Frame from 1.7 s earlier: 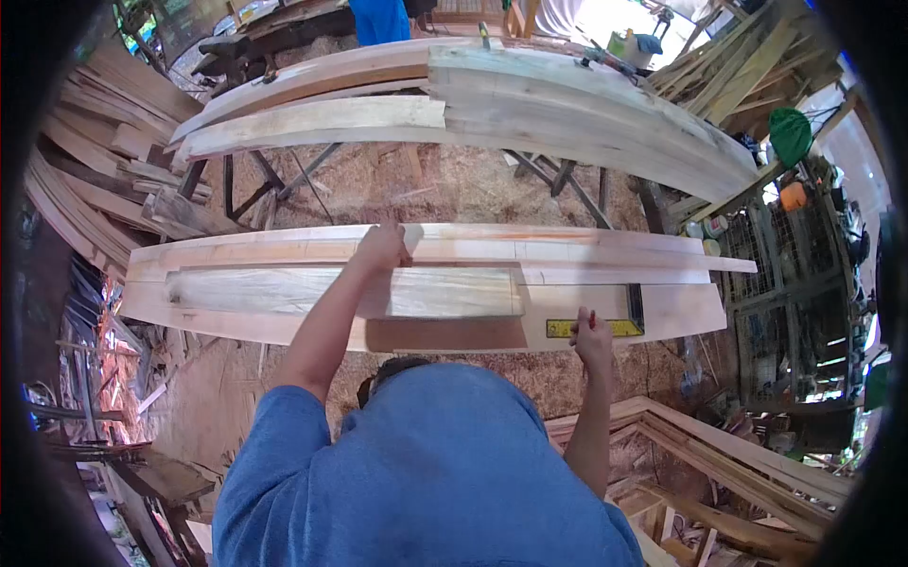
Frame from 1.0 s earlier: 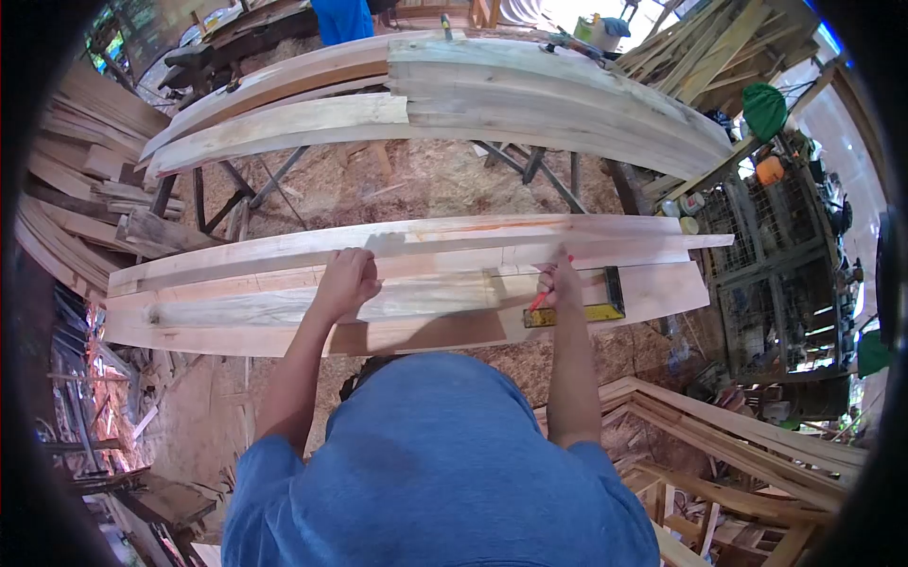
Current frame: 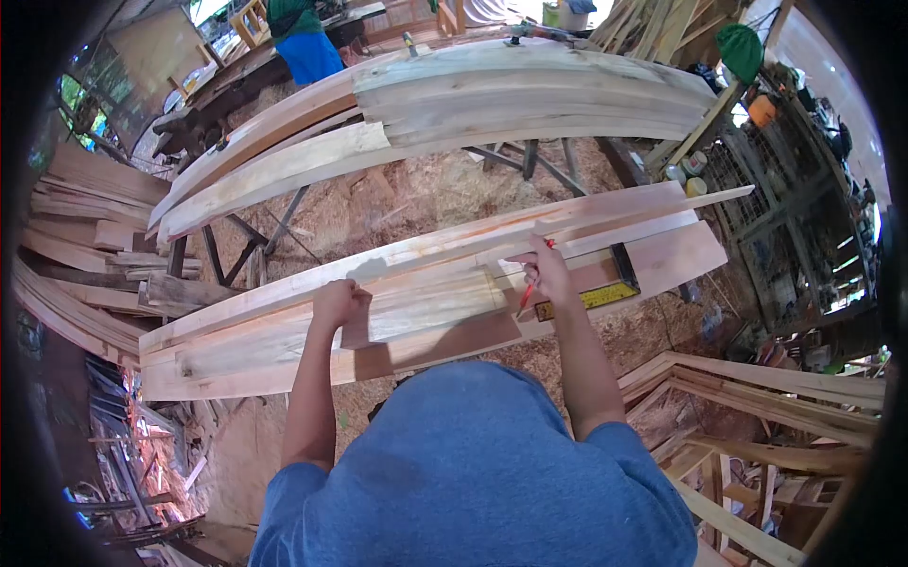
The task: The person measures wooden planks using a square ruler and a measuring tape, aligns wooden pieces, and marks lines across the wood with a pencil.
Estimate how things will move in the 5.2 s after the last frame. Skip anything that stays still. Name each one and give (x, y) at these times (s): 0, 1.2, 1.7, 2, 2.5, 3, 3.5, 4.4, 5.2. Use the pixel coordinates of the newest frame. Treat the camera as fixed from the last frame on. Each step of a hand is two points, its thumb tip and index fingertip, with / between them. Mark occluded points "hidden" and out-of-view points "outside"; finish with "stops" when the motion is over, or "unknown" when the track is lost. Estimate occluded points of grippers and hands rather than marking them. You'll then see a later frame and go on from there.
red carpenter pencil: (529, 291) (528, 294) (529, 295) (530, 293) (529, 293) (529, 274) (561, 290) (562, 274) (536, 416)
long thin wooden strip: (433, 264) (427, 271) (426, 272) (426, 270) (423, 271) (423, 268) (390, 295) (458, 278) (486, 284)
left hand: (365, 298)/(351, 295) (373, 300)/(353, 303) (370, 299)/(352, 302) (369, 298)/(353, 300) (378, 294)/(353, 296) (375, 297)/(357, 295) (380, 318)/(362, 318) (371, 304)/(366, 295) (463, 308)/(450, 279)
right hand: (531, 234)/(525, 242) (515, 263)/(513, 274) (517, 265)/(513, 277) (517, 265)/(513, 278) (515, 268)/(513, 273) (514, 271)/(514, 279) (571, 244)/(564, 261) (556, 261)/(548, 266) (529, 400)/(523, 403)

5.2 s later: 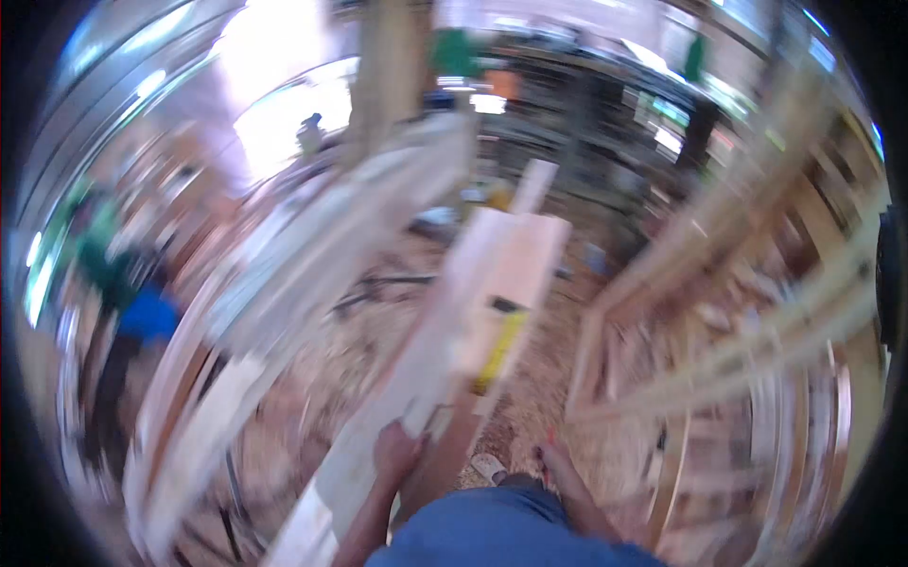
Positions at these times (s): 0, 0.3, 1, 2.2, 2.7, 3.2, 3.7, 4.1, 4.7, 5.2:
red carpenter pencil: (549, 447) (507, 403) (361, 433) (341, 459) (335, 469) (343, 480) (400, 376) (427, 333) stops
long thin wooden strip: (423, 404) (393, 456) (381, 480) (486, 495) (438, 514) (413, 441) stops
black and orange tape measure: (136, 443) (136, 443) (136, 443) (136, 444) (245, 512) (319, 504) (362, 471) (373, 465) stops
left hand: (429, 437)/(399, 426) (421, 431)/(400, 430) (340, 508)/(339, 511) (143, 436)/(139, 431) (233, 511)/(249, 493) (326, 498)/(311, 496) (368, 467)/(354, 462) (377, 462)/(373, 466) stops
right hand: (533, 443)/(531, 449) (498, 415)/(494, 426) (358, 442)/(349, 437) (345, 469)/(335, 457) (337, 477)/(329, 466) (331, 486)/(330, 481) (402, 402)/(407, 395) (437, 350)/(435, 343) stops

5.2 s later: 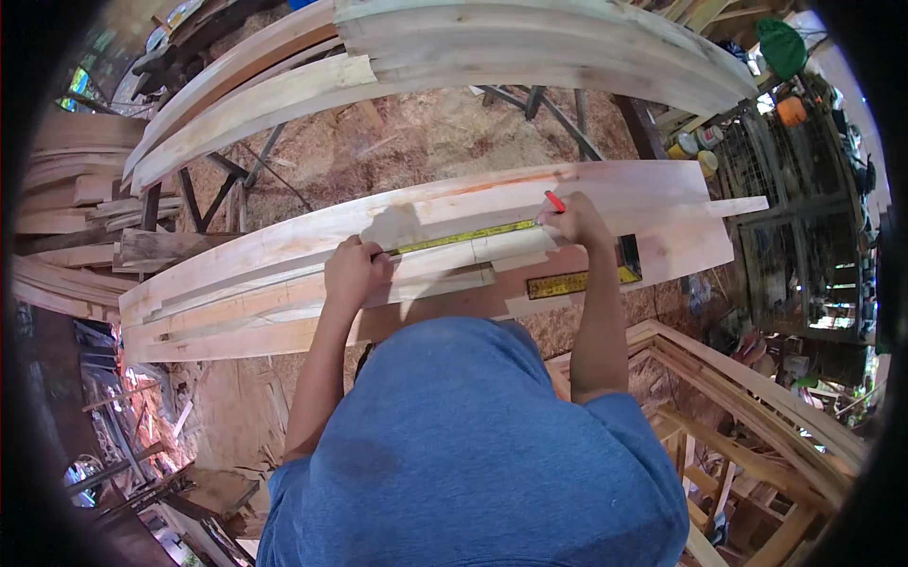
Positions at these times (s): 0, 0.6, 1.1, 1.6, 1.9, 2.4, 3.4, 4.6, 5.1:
red carpenter pencil: (555, 201) (556, 202) (562, 204) (547, 215) (547, 224) (534, 230) (530, 220) (530, 231) (532, 241)
long thin wooden strip: (443, 255) (443, 255) (443, 255) (443, 255) (443, 255) (420, 270) (407, 223) (418, 227) (421, 232)
black and orange tape measure: (380, 257) (375, 257) (357, 216) outside outside stops
left hand: (383, 259)/(378, 256) (385, 260)/(377, 258) (386, 215)/(361, 202) outside (425, 18)/outside (359, 292)/(350, 256) (357, 267)/(358, 251) (360, 259)/(350, 256) (371, 266)/(353, 270)
right hand: (540, 218)/(551, 218) (544, 221)/(552, 219) (552, 202)/(561, 212) (548, 212)/(550, 212) (539, 220)/(544, 224) (509, 248)/(521, 226) (516, 222)/(531, 209) (524, 229)/(529, 214) (540, 202)/(509, 217)

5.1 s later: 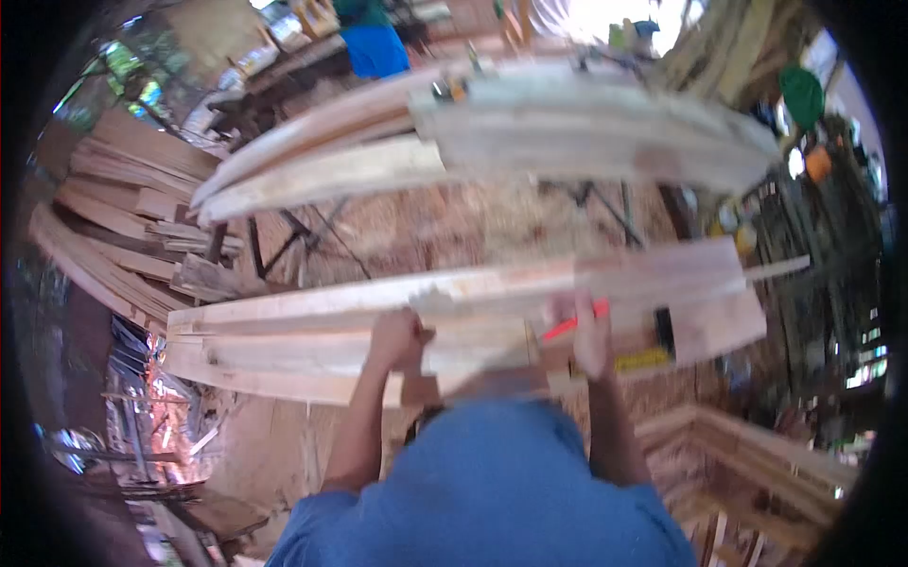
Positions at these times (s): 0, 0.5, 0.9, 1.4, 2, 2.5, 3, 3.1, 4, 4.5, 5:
red carpenter pencil: (575, 322) (498, 314) (495, 309) (493, 311) (500, 312) (488, 311) (381, 369) (375, 365) (373, 355) (373, 353) (381, 353)
long thin wooden strip: (475, 312) (428, 321) (422, 324) (418, 322) (364, 335) (316, 339) (327, 334) (322, 336) (288, 340) stops
left hand: (430, 336)/(413, 338) (430, 333)/(415, 329) (428, 334)/(416, 327) (429, 334)/(415, 325) (366, 334)/(359, 332) (282, 338)/(278, 335) stops
right hand: (582, 288)/(555, 301) (485, 321)/(487, 307) (487, 327)/(495, 317) (487, 324)/(485, 312) (496, 326)/(491, 311) (478, 321)/(480, 302) (362, 355)/(361, 352) (358, 353)/(360, 351) (356, 343)/(359, 343) stops

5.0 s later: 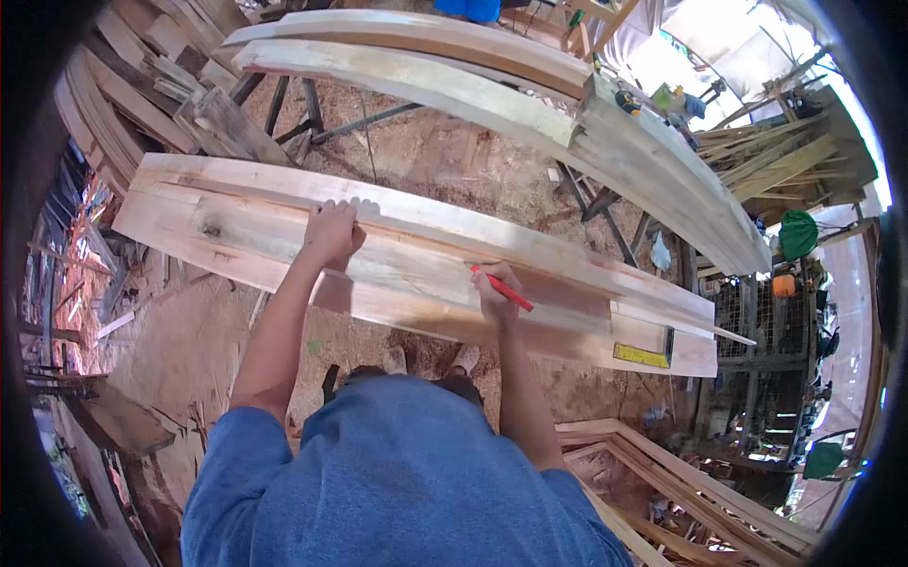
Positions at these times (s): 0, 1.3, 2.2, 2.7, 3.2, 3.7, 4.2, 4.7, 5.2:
red carpenter pencil: (504, 289) (419, 272) (426, 267) (436, 268) (429, 271) (426, 268) (410, 272) (411, 275) (423, 268)
long thin wooden strip: (433, 245) (394, 233) (391, 234) (392, 232) (393, 232) (386, 231) stops
right hand: (480, 272)/(480, 278) (397, 253)/(406, 253) (402, 249)/(411, 250) (409, 250)/(414, 253) (403, 249)/(412, 251) (401, 250)/(410, 251) (395, 252)/(403, 256) (394, 251)/(399, 254) (409, 229)/(410, 224)

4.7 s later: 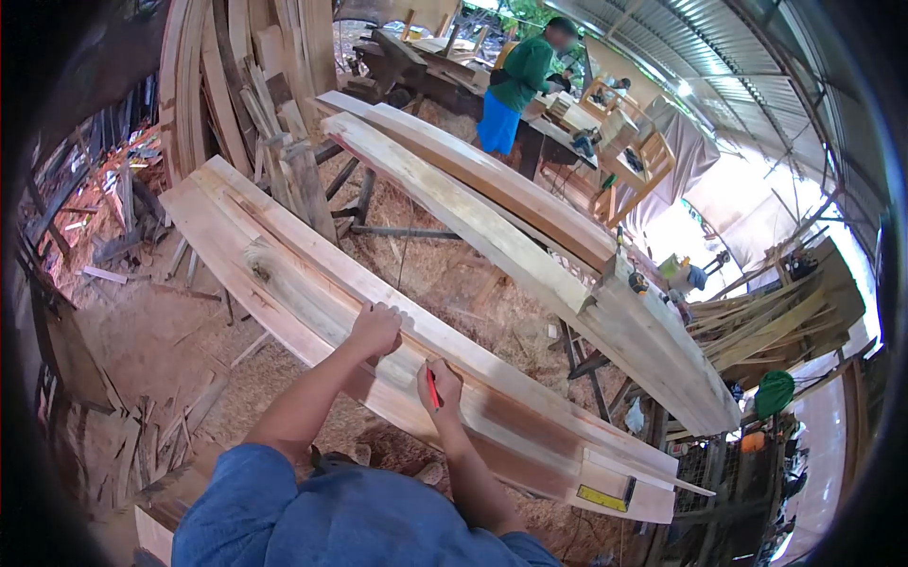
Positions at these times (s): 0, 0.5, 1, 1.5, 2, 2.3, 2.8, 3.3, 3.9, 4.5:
red carpenter pencil: (433, 388) (451, 386) (473, 377) (490, 370) hidden hidden hidden (471, 387) (447, 368) (474, 372)
long thin wooden strip: (418, 347) (423, 346) (431, 349) (428, 350) (428, 350) (429, 349) (430, 352) (431, 356) (414, 342) (378, 318)
left hand: (393, 339)/(392, 328) (390, 336)/(393, 325) (389, 336)/(395, 324) (390, 336)/(393, 326) (390, 336)/(395, 326) (390, 336)/(395, 326) (387, 337)/(391, 323) (396, 345)/(390, 325) (393, 342)/(391, 326) (305, 257)/(301, 258)
right hand: (425, 365)/(428, 368) (450, 352)/(452, 349) (477, 358)/(481, 364) (480, 358)/(481, 363) (478, 358)/(481, 363) (478, 358)/(481, 361) (478, 359)/(479, 361) (462, 366)/(470, 362) (438, 357)/(443, 357) (460, 358)/(461, 359)

